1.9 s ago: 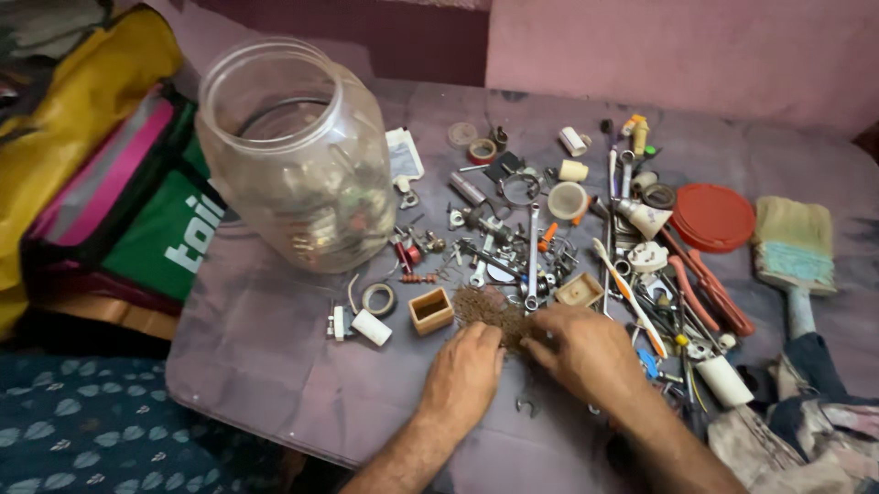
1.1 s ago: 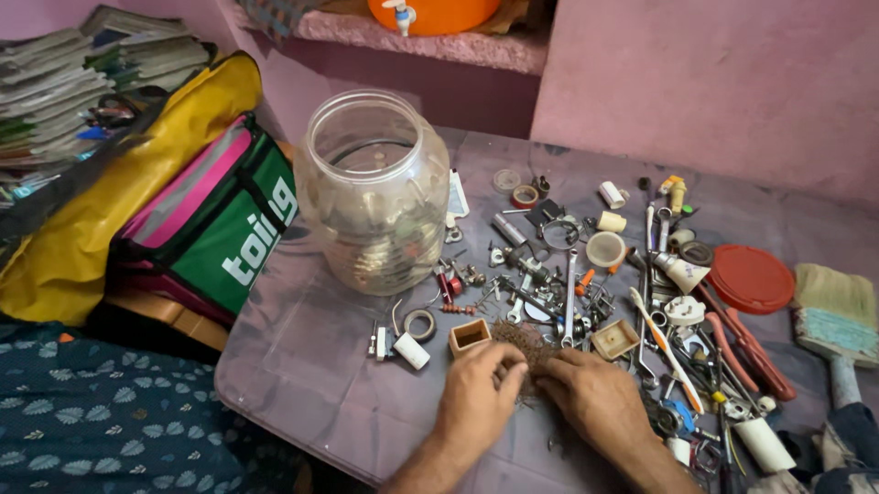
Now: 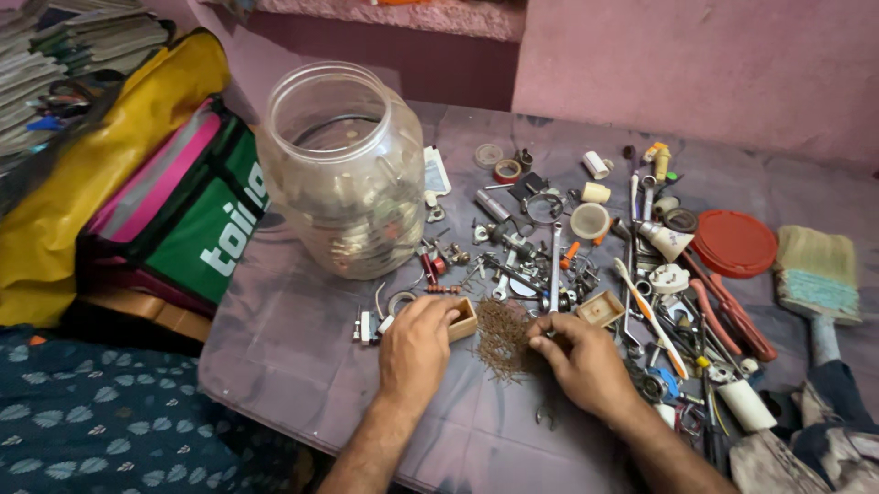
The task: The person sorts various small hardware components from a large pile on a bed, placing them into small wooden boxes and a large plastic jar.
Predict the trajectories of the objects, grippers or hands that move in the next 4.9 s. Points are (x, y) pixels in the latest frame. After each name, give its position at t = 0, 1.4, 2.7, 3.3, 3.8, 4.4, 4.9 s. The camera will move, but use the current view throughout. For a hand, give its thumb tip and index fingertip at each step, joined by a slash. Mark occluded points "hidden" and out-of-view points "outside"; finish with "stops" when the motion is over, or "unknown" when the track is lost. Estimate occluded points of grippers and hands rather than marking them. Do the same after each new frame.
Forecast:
left hand: (454, 313)/(454, 301) (465, 338)/(439, 297) (460, 348)/(449, 307) (458, 348)/(439, 297) (480, 363)/(483, 339) (498, 359)/(499, 341) (493, 357)/(500, 345)
right hand: (536, 343)/(536, 333) (501, 319)/(497, 307) (519, 335)/(512, 329) (463, 321)/(454, 305) (521, 354)/(521, 337) (528, 357)/(529, 340) (526, 361)/(522, 334)

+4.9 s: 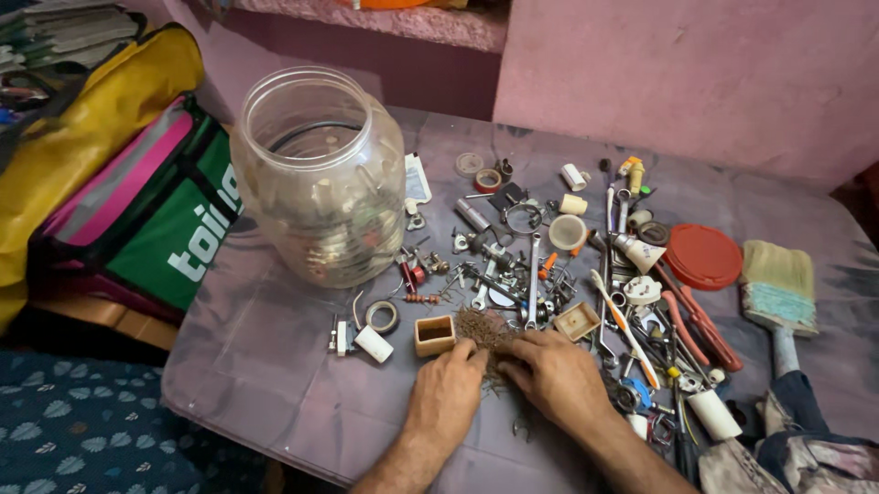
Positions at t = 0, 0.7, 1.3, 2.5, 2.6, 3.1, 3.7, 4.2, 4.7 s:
small deep wooden box: (434, 335) (434, 335) (441, 334) (407, 338) (391, 338) (392, 342) (404, 338) stops
red ribbed rod component: (422, 299) (422, 299) (422, 299) (422, 299) (422, 299) (403, 292) (474, 279) (474, 355) (488, 353)
left hand: (472, 367)/(479, 355) (482, 358)/(483, 351) (438, 326)/(439, 320) (419, 356)/(392, 316) (404, 356)/(370, 318) (406, 358)/(369, 320) (412, 358)/(392, 326) (452, 355)/(459, 331) (460, 355)/(458, 339)
right hand: (505, 371)/(501, 344) (502, 368)/(502, 348) (501, 370)/(499, 346) (500, 353)/(498, 328) (489, 350)/(484, 323) (404, 298)/(410, 287) (475, 289)/(467, 287) (493, 365)/(484, 348) (512, 359)/(507, 335)

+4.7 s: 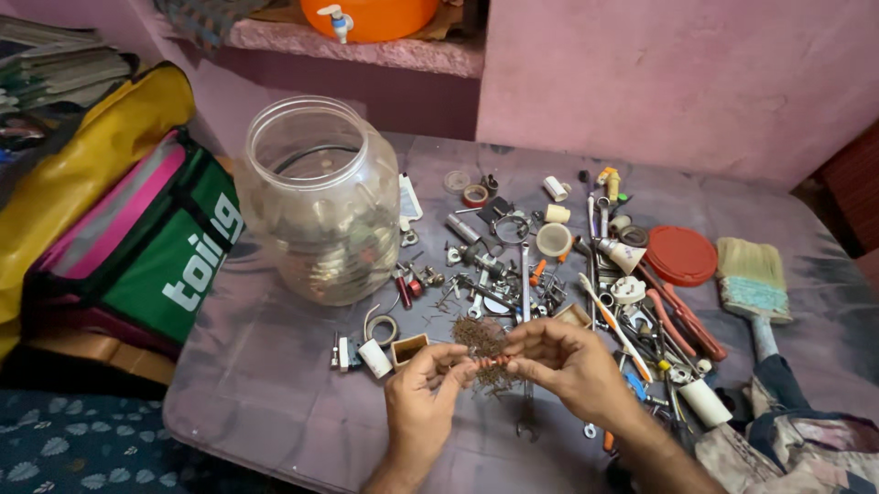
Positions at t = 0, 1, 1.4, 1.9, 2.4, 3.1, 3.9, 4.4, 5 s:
red ribbed rod component: (492, 361) (547, 301) (568, 279) stops
left hand: (465, 364)/(462, 349) (502, 399)/(475, 358) (426, 365)/(411, 341) (426, 361)/(407, 338) (428, 362)/(408, 336) (471, 382)/(445, 348) (496, 375)/(483, 359) (492, 381)/(487, 372) (487, 381)/(482, 373)
right hand: (516, 364)/(509, 342) (552, 317)/(549, 291) (484, 306)/(472, 295) (447, 292)/(446, 286) (453, 297)/(446, 293) (502, 312)/(496, 305) (539, 308)/(541, 285) (455, 308)/(452, 290) (467, 294)/(462, 274)

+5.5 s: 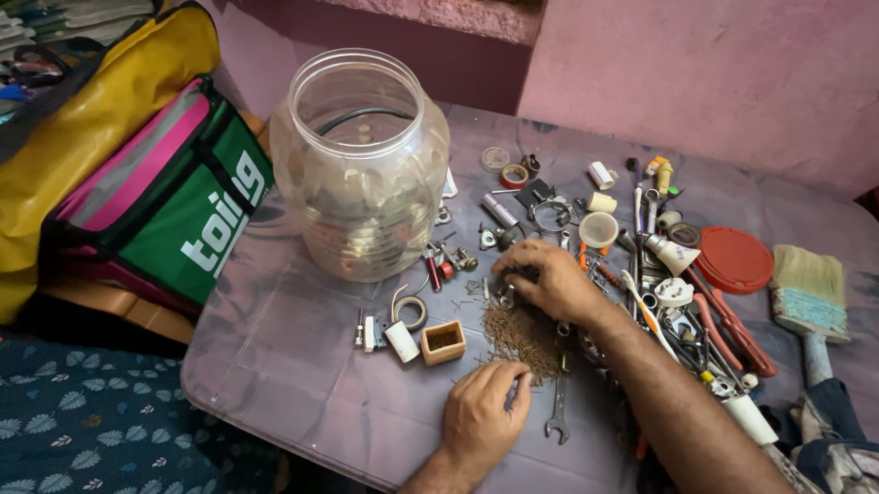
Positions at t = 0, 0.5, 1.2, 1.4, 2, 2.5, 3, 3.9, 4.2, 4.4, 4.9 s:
small silver pin: (485, 288) (485, 288) (485, 288) (485, 288) (485, 288) (485, 288) (485, 288) (485, 288) (485, 288) (484, 288) (496, 264)
left hand: (526, 379)/(521, 370) (527, 379)/(522, 370) (524, 376)/(517, 362) (524, 378)/(516, 357) (545, 369)/(539, 355) (535, 366)/(530, 357) (446, 337)/(439, 328) (462, 346)/(442, 322) stops
right hand: (510, 283)/(498, 270) (518, 260)/(506, 242) (551, 336)/(538, 330) (553, 352)/(532, 344) (546, 364)/(532, 355) (543, 367)/(530, 361) (555, 354)/(546, 338) (501, 286)/(479, 281) (505, 283)/(481, 275) (496, 284)/(479, 275) (506, 262)/(506, 255)

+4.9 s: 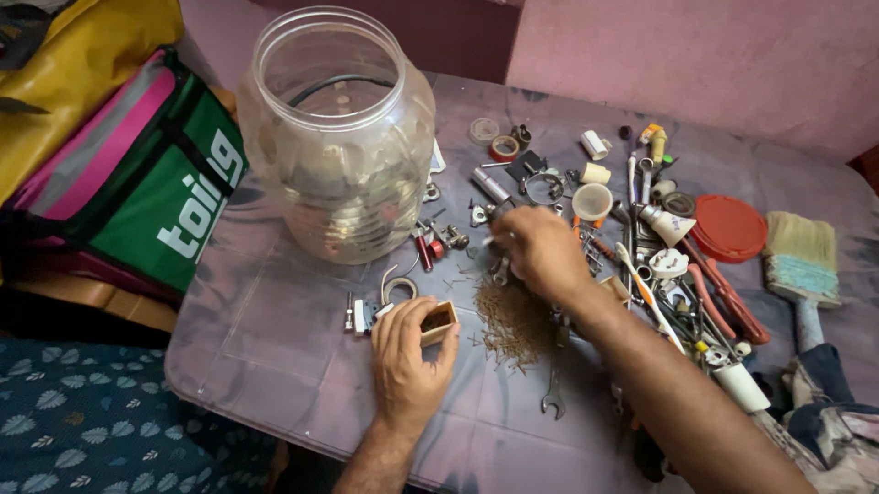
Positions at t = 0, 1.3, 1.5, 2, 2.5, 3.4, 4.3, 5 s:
small deep wooden box: (438, 324) (437, 317) (442, 292) (462, 284) (470, 281) (460, 282) stops
pile of small rusty nails: (512, 324) (525, 305) (529, 313) (523, 329) (523, 329) (518, 323) (517, 327) (510, 330)
left hand: (455, 327)/(431, 304) (453, 319)/(432, 297) (452, 297)/(438, 273) (473, 290)/(458, 267) (484, 297)/(468, 266) (498, 332)/(497, 318) (475, 299)/(478, 289) (457, 276)/(455, 265)
right hand: (498, 239)/(498, 232) (494, 338)/(468, 306) (506, 366)/(477, 336) (510, 269)/(502, 261) (539, 288)/(531, 272) (530, 352)/(531, 324) (535, 345)/(536, 334) (537, 343)/(537, 331)

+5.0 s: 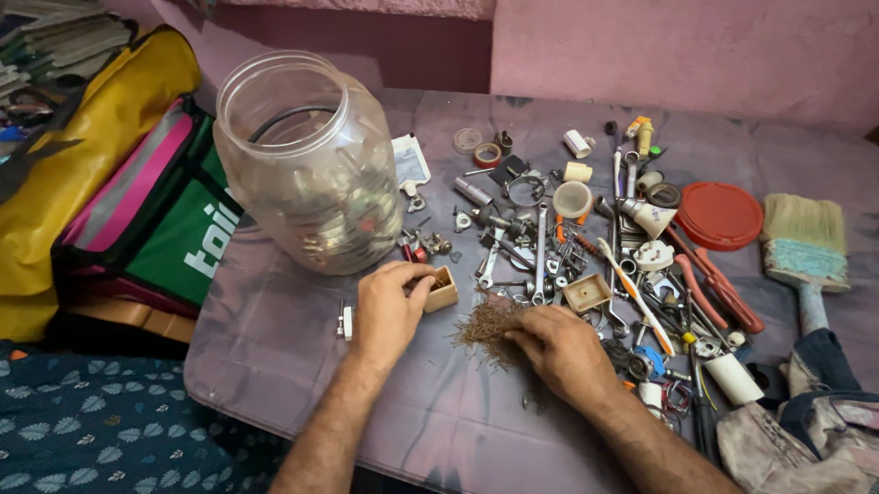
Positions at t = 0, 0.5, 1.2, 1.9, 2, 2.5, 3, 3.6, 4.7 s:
left hand: (431, 278)/(429, 268) (427, 282)/(427, 268) (417, 297)/(409, 277) (413, 306)/(407, 284) (416, 305)/(409, 285) (483, 351)/(481, 318) (476, 337)/(478, 329) (470, 325)/(473, 320) (432, 280)/(430, 275)
right hand: (511, 339)/(512, 327) (518, 327)/(516, 313) (480, 273)/(474, 269) (440, 283)/(437, 273) (442, 282)/(437, 270) (504, 345)/(502, 308) (505, 339)/(506, 327) (501, 343)/(502, 324) (501, 340)/(508, 331)

